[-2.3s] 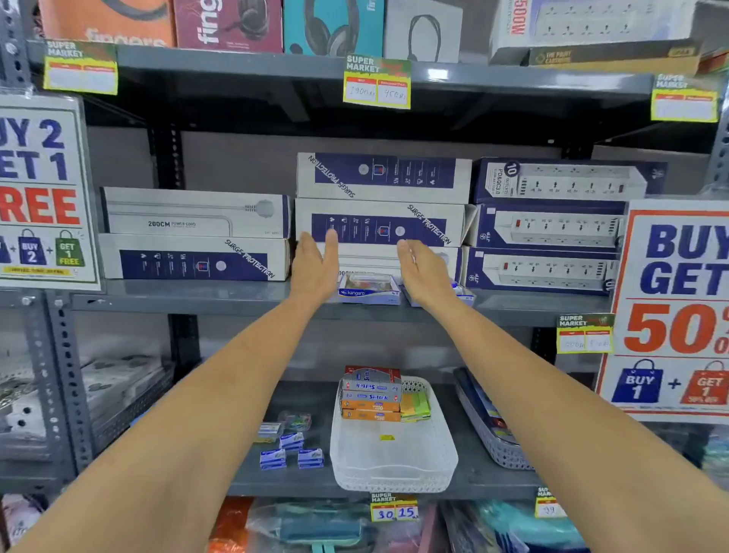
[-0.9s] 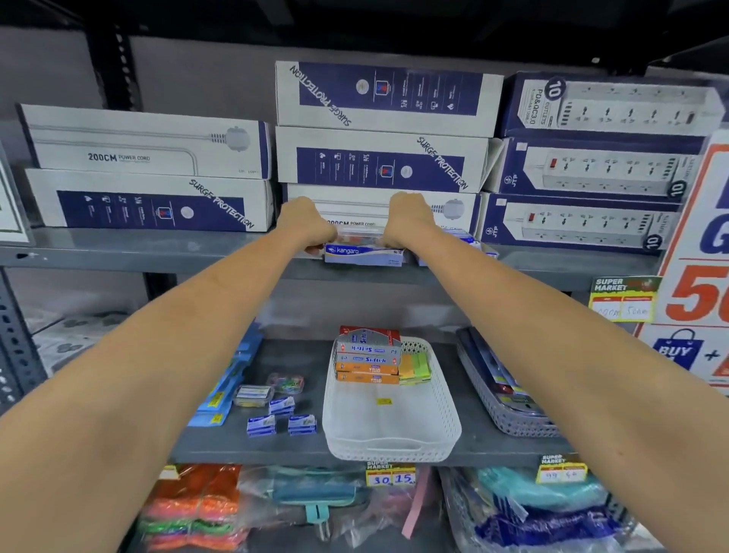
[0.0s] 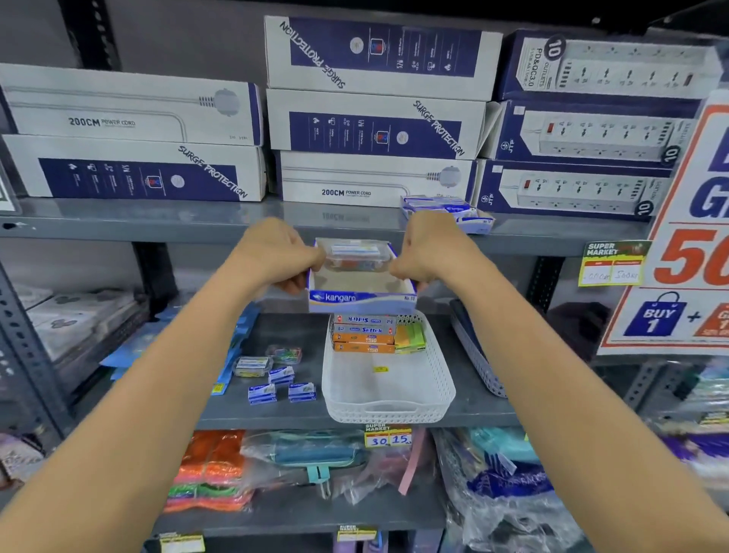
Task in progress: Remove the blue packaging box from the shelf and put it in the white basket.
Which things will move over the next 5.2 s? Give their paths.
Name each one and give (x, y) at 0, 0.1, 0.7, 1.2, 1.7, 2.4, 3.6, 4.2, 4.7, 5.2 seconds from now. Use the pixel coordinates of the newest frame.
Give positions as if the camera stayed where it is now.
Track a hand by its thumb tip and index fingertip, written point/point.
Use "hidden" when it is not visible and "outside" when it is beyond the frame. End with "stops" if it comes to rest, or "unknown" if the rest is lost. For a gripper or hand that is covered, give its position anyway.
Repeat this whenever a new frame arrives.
blue Kangaro cardboard tray, nearly empty: (360, 280) (361, 302) (360, 347) (362, 364) (362, 386) (364, 381) (349, 378) stops
blue Kangaro cardboard tray full of staple boxes: (451, 213) (451, 213) (451, 213) (451, 213) (451, 213) (451, 213) (448, 215) (442, 214) (436, 225) (418, 260)
left hand: (315, 263)/(309, 272) (316, 286)/(312, 294) (330, 349)/(329, 345) (329, 359)/(330, 355) (329, 368)/(334, 365) (333, 365)/(336, 358) (408, 202)/(410, 210) (411, 196)/(410, 210) (392, 216)/(396, 225) (382, 254)/(382, 278)
right hand: (403, 262)/(410, 267) (406, 284)/(409, 290) (397, 347)/(396, 343) (386, 361)/(381, 361) (376, 390)/(380, 381) (376, 373)/(387, 367) (476, 186)/(485, 198) (469, 204)/(476, 198) (454, 217)/(466, 211) (450, 249)/(462, 259)

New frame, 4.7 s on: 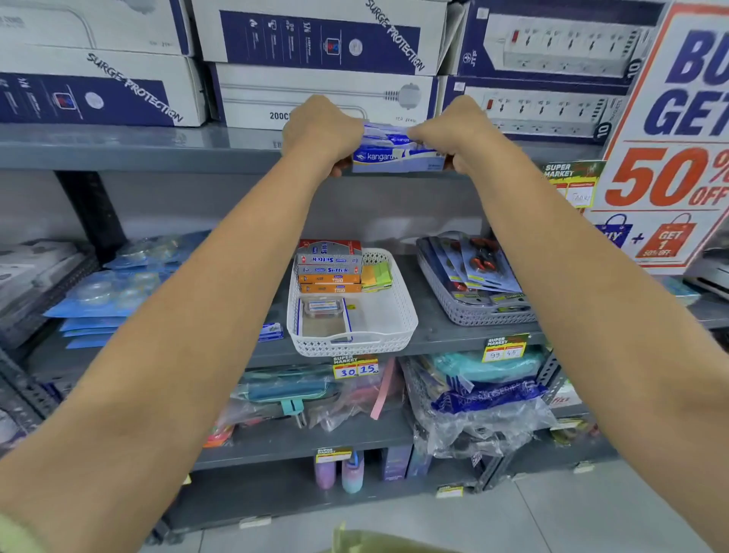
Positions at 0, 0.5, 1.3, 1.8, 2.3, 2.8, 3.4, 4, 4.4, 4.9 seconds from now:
blue Kangaro cardboard tray full of staple boxes: (394, 149) (375, 187) (377, 277) (374, 303) (371, 314) stops
left hand: (342, 132)/(346, 142) (330, 172)/(330, 198) (353, 271)/(356, 287) (352, 297)/(353, 304) (351, 310)/(347, 319) (354, 312)/(346, 317) (367, 336)/(358, 313) (367, 337)/(353, 318) (368, 337)/(355, 316) (353, 326)/(338, 312)
right hand: (409, 135)/(422, 129) (404, 168)/(418, 180) (400, 263)/(411, 275) (399, 293)/(405, 293) (395, 308)/(393, 304) (393, 314)/(393, 308) (396, 314)/(389, 310) (389, 320)/(386, 317) (386, 317)/(384, 313) (382, 309)/(383, 308)

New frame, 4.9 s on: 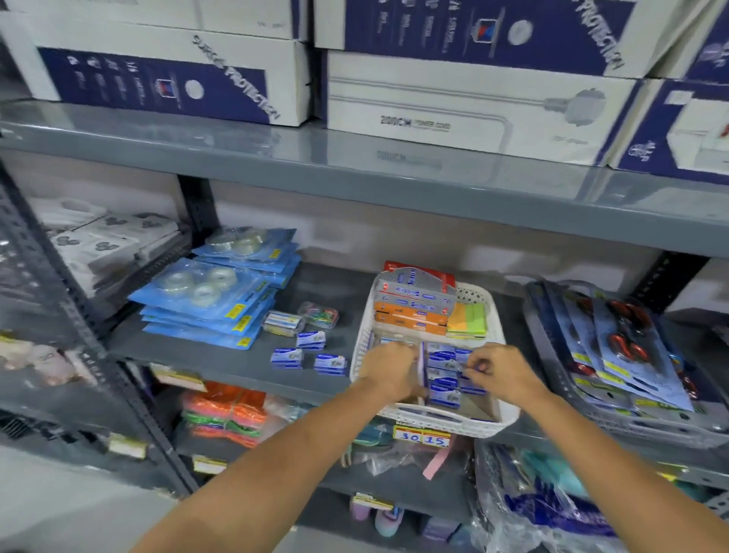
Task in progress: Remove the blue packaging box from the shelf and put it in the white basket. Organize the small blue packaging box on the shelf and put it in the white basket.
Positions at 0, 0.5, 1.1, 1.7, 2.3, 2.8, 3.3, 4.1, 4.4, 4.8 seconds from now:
blue Kangaro cardboard tray full of staple boxes: (453, 379) (430, 368) stops
small blue staple box: (330, 364) (330, 364) (318, 363) (348, 325) (459, 378) (468, 406) (463, 408) (461, 408) (455, 401) (455, 404)
left hand: (427, 390)/(412, 365) (290, 370)/(270, 329) (294, 386)/(277, 336) (306, 392)/(286, 330) stops
right hand: (467, 374)/(470, 374) (352, 329)/(358, 323) (320, 371)/(325, 356) (345, 336)/(350, 324) (455, 391)/(457, 373) (473, 412)/(459, 393) (471, 418)/(458, 398) (469, 419)/(461, 402) (471, 419)/(469, 399) (454, 418)/(460, 399)

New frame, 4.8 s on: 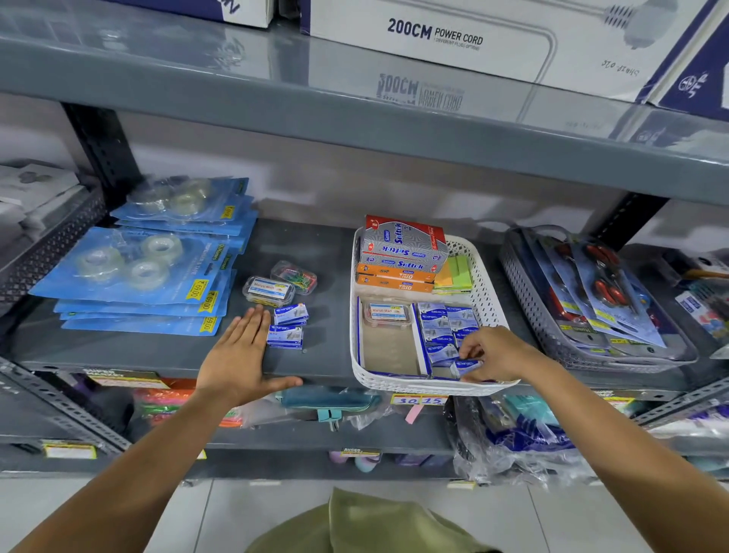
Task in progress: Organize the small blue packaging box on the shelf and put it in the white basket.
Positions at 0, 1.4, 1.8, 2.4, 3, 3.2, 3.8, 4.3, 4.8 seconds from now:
small blue staple box: (460, 366) (447, 366) (442, 366) stops
small blue staple box: (285, 336) (285, 336) (285, 336) (285, 336) (275, 336) (275, 337) (360, 298) (469, 347) (466, 357)
right hand: (461, 381)/(462, 360) (447, 368)/(468, 361) (458, 373)/(460, 367) (363, 294)/(373, 298) (284, 349)/(281, 327) (288, 344)/(284, 324) (363, 314)/(355, 284) (480, 359)/(470, 338) (480, 365)/(461, 338)

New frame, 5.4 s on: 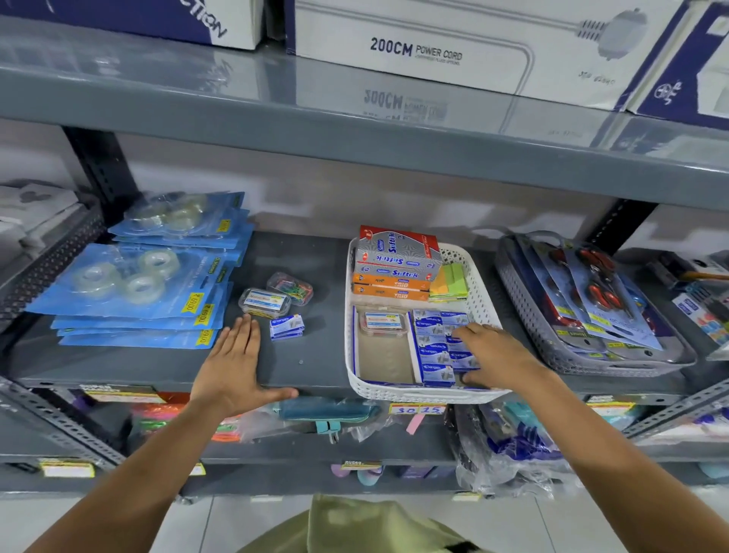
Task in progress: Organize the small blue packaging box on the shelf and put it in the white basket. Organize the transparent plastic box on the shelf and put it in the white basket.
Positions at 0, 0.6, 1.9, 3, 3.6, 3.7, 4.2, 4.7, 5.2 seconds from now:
small blue staple box: (286, 327) (280, 328) (308, 321) (464, 373) stops
right hand: (462, 377)/(452, 334) (295, 328)/(288, 315) (313, 334)/(306, 305) (483, 384)/(469, 362) (473, 384)/(466, 363) (469, 380)/(463, 364) (433, 355)/(437, 356) (319, 296)/(314, 268) (266, 321)/(268, 300)

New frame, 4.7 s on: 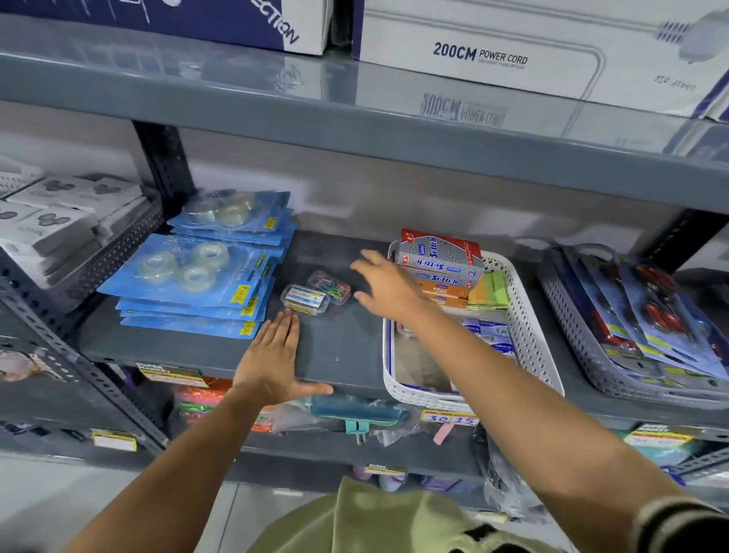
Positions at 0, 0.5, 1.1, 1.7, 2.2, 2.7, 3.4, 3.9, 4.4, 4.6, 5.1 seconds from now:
clear plastic paper clip box with label: (305, 300) (305, 302) (324, 310) (367, 283) (394, 286) (417, 336) (415, 345) (421, 349) hidden hidden hidden
clear plastic box of colourful paper clips: (329, 286) (329, 286) (329, 286) (329, 286) (329, 286) (329, 286) (329, 286) (329, 286) (324, 304) (325, 310) (317, 286)
right hand: (359, 295)/(355, 268) (306, 316)/(308, 296) (323, 328)/(322, 295) (374, 307)/(361, 250) (397, 319)/(395, 254) (411, 353)/(404, 328) (412, 359)/(407, 328) (373, 289)/(369, 273) (332, 315)/(338, 301) (333, 329)/(339, 292) (323, 309)/(329, 281)

